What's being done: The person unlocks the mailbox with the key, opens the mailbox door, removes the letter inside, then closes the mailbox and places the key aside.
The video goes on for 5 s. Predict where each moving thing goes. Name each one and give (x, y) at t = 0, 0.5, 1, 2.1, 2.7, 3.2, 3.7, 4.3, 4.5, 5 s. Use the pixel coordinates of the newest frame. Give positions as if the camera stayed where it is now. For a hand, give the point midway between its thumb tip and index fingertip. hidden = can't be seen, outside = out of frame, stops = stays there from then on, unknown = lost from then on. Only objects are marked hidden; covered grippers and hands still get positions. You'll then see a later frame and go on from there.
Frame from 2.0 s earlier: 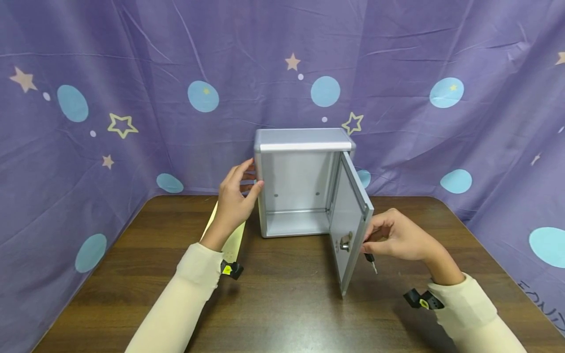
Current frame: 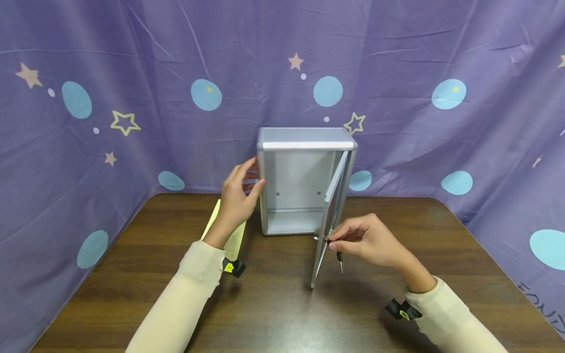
gray mailbox door with red characters: (330, 216) (322, 212) (315, 206) (306, 196) (305, 194) stops
bunch of keys with black heads: (336, 251) (319, 242) (305, 237) (285, 218) (282, 213) (281, 211) (281, 209) (282, 207) (281, 207) hidden
right hand: (325, 246) (308, 240) (294, 233) (274, 213) (271, 207) stops

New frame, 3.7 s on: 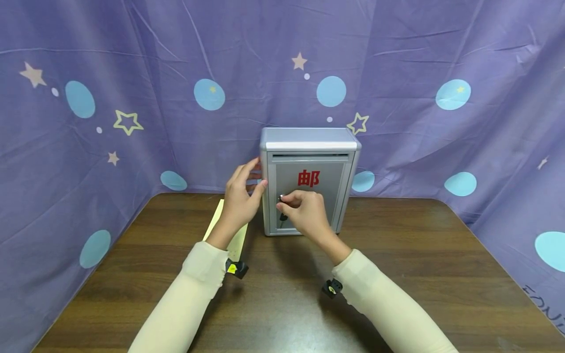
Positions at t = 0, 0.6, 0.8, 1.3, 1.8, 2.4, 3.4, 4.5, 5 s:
bunch of keys with black heads: (283, 210) (285, 207) (284, 207) hidden hidden hidden (282, 199) hidden hidden
right hand: (272, 202) (272, 204) (272, 204) (272, 204) (270, 204) (272, 205) (273, 206) (276, 215) (279, 224)

